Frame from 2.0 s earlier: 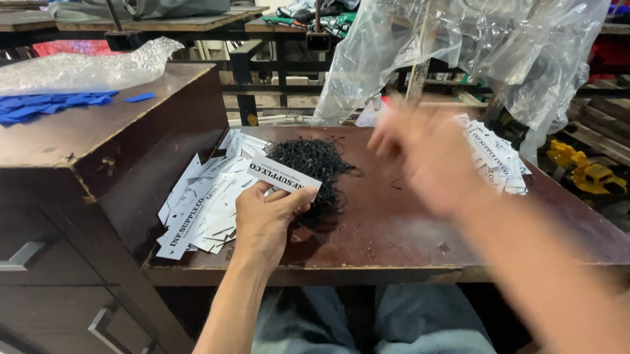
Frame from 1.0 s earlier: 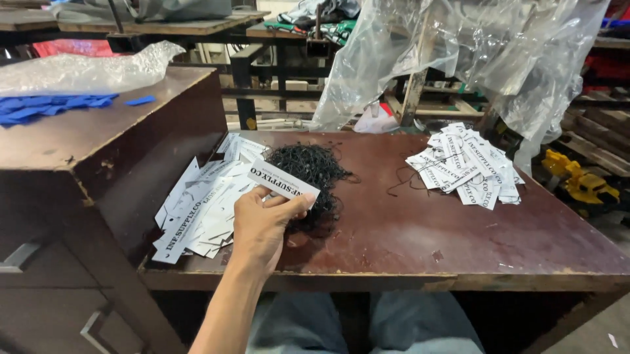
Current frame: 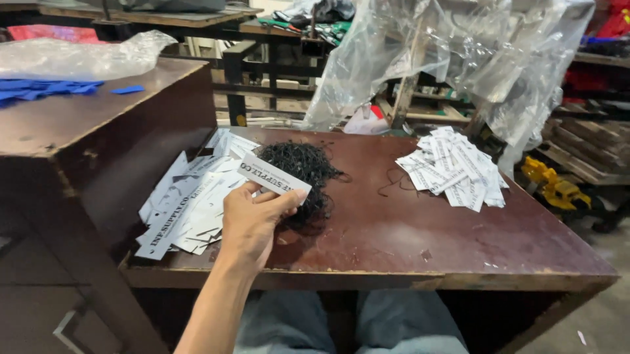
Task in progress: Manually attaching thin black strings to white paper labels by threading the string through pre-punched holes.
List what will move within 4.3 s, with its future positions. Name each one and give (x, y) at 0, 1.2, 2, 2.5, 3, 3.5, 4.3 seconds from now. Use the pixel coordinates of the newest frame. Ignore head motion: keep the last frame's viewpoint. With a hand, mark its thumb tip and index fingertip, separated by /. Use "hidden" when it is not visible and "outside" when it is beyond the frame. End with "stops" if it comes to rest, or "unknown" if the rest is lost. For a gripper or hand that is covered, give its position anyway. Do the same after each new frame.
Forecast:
left hand: (307, 196)/(284, 181) (305, 198)/(281, 183) (304, 197)/(278, 182) (304, 196)/(280, 182) (303, 194)/(282, 181) (298, 193)/(284, 179) (293, 192)/(283, 185)
right hand: (509, 55)/(497, 39) (363, 30)/(354, 7) (316, 205)/(312, 183) (303, 209)/(301, 185) (306, 197)/(309, 175) (308, 195)/(310, 176) (292, 197)/(299, 174)

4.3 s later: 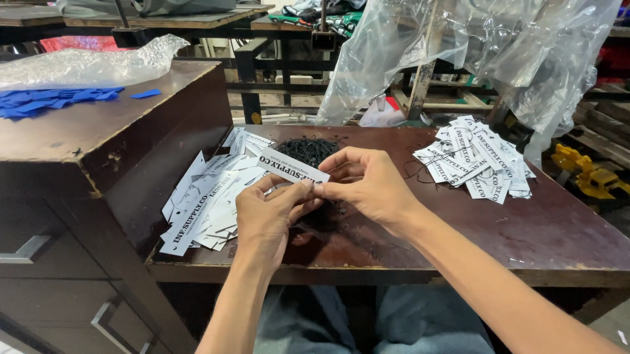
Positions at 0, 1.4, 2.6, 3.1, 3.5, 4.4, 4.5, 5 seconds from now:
white paper label: (293, 169) (296, 134) (298, 131) (358, 166) (394, 169) (484, 118) (483, 125) hidden
thin black string: (319, 183) (326, 147) (356, 138) (401, 167) (430, 207) hidden hidden hidden
left hand: (315, 186)/(304, 179) (308, 144)/(306, 144) (299, 147)/(294, 133) (356, 177)/(352, 171) (394, 178)/(386, 175) (338, 181)/(340, 179) (314, 183)/(320, 185) (279, 196)/(286, 196)
right hand: (314, 191)/(320, 168) (334, 147)/(334, 138) (398, 120)/(400, 116) (448, 150)/(447, 148) (461, 179)/(460, 180) (503, 136)/(500, 141) (503, 136)/(505, 143) (397, 182)/(391, 179)

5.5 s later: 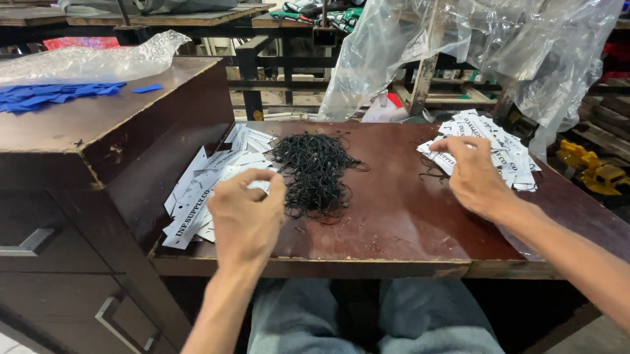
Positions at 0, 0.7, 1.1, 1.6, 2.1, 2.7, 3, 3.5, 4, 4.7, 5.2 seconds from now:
bundle of black strings: (314, 171) (314, 171) (310, 167) (318, 160) (320, 159) (305, 156) (308, 157) (326, 161) (326, 161) (336, 164) (328, 161)
left hand: (274, 183)/(283, 183) (208, 213)/(202, 201) (206, 213)/(202, 204) (197, 213)/(196, 204) (205, 216)/(202, 202) (210, 203)/(213, 191) (211, 206)/(209, 190) (210, 199)/(212, 211) (271, 184)/(269, 183) (327, 162)/(337, 154) (289, 152)/(301, 148)
right hand: (464, 169)/(433, 155) (393, 195)/(381, 188) (320, 205)/(313, 185) (366, 173)/(354, 161) (361, 166)/(350, 161) (313, 177)/(314, 175) (309, 182)/(318, 182) (334, 223)/(336, 228) (408, 143)/(403, 149) (431, 105)/(425, 113) (442, 126)/(437, 132)

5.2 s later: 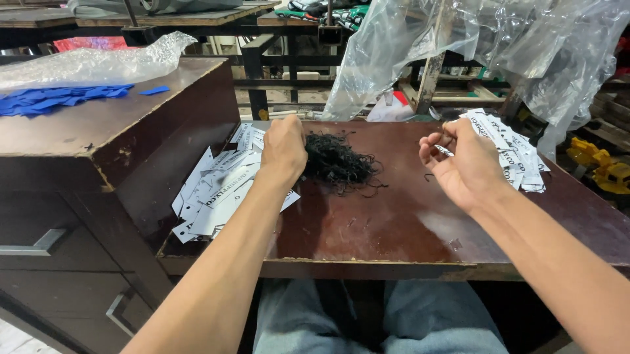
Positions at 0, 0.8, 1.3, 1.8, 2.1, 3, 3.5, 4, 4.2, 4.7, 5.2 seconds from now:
white paper label: hidden (274, 205) (274, 205) (274, 205) (274, 205) (272, 207) (327, 173) (327, 171) (329, 173) stops
bundle of black strings: (333, 161) (335, 165) (338, 165) (337, 169) (327, 163) (322, 154) stops
thin black string: hidden hidden (399, 161) (400, 159) (400, 158) (434, 199) (400, 204) hidden hidden hidden hidden
left hand: (293, 152)/(306, 148) (327, 151)/(325, 143) (320, 148)/(330, 132) (337, 147)/(340, 139) (305, 139)/(307, 131) (278, 202)/(285, 183) (333, 174)/(309, 165) (343, 178)/(324, 172) (347, 182)/(327, 171) (349, 184)/(326, 173) (351, 187)/(325, 172)
right hand: (448, 126)/(443, 132) (463, 133)/(463, 134) (451, 137)/(447, 142) (457, 121)/(453, 125) (458, 114)/(454, 119) (440, 135)/(440, 139) (392, 167)/(386, 173) (358, 185)/(354, 192) (362, 184)/(355, 192) (361, 182)/(351, 194) (357, 186)/(353, 197)

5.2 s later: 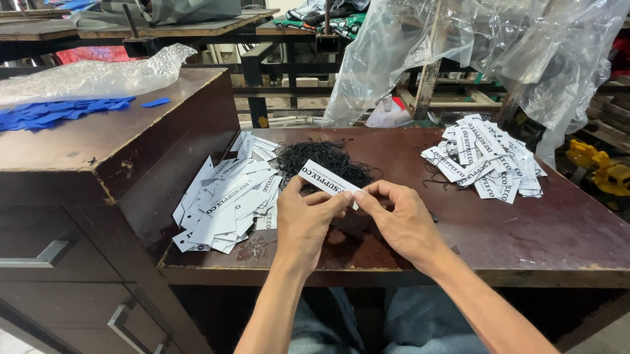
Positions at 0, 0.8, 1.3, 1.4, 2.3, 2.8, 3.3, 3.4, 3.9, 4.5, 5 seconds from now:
white paper label: (331, 183) (332, 175) (333, 178) (335, 179) (358, 190) (367, 193) (369, 195) (369, 196) (368, 195) (428, 145) (478, 153)
thin black string: hidden (358, 192) (362, 190) (365, 189) (384, 174) (396, 169) (400, 166) (397, 170) (379, 191) hidden hidden
left hand: (351, 195)/(325, 180) (349, 190)/(336, 181) (351, 191)/(315, 168) (351, 191)/(313, 166) (363, 204)/(339, 170) (367, 205)/(360, 182) (368, 206)/(363, 184) (365, 205)/(360, 185) (366, 204)/(361, 184) (356, 191)/(360, 186) (354, 192)/(359, 187)
right hand: (356, 194)/(352, 205) (363, 190)/(353, 190) (372, 181)/(366, 182) (375, 176)/(369, 176) (399, 138)/(395, 140) (414, 133)/(409, 133) (423, 140)/(418, 139) (416, 152)/(413, 149) (389, 167)/(382, 172) (458, 139)/(453, 137) (500, 136)/(505, 137)

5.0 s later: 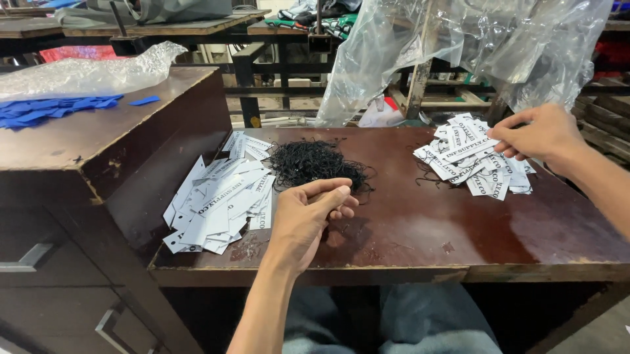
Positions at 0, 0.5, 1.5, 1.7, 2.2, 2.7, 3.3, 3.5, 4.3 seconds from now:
thin black string: hidden hidden hidden hidden (352, 236) (345, 239) hidden hidden (356, 222)
left hand: (348, 188)/(353, 183) (319, 191)/(326, 185) (333, 204)/(338, 210) (356, 196)/(363, 210) (332, 197)/(341, 204) (325, 206)/(338, 212) (364, 217)/(369, 214) (376, 223)/(378, 220) (236, 185)/(232, 172)
right hand: (491, 133)/(495, 134) (414, 173)/(413, 173) (357, 204)/(369, 215) (355, 210)/(361, 224) (349, 195)/(340, 185) (355, 181)/(349, 162) (349, 195)/(354, 216) (348, 200)/(349, 211) (357, 183)/(354, 183)

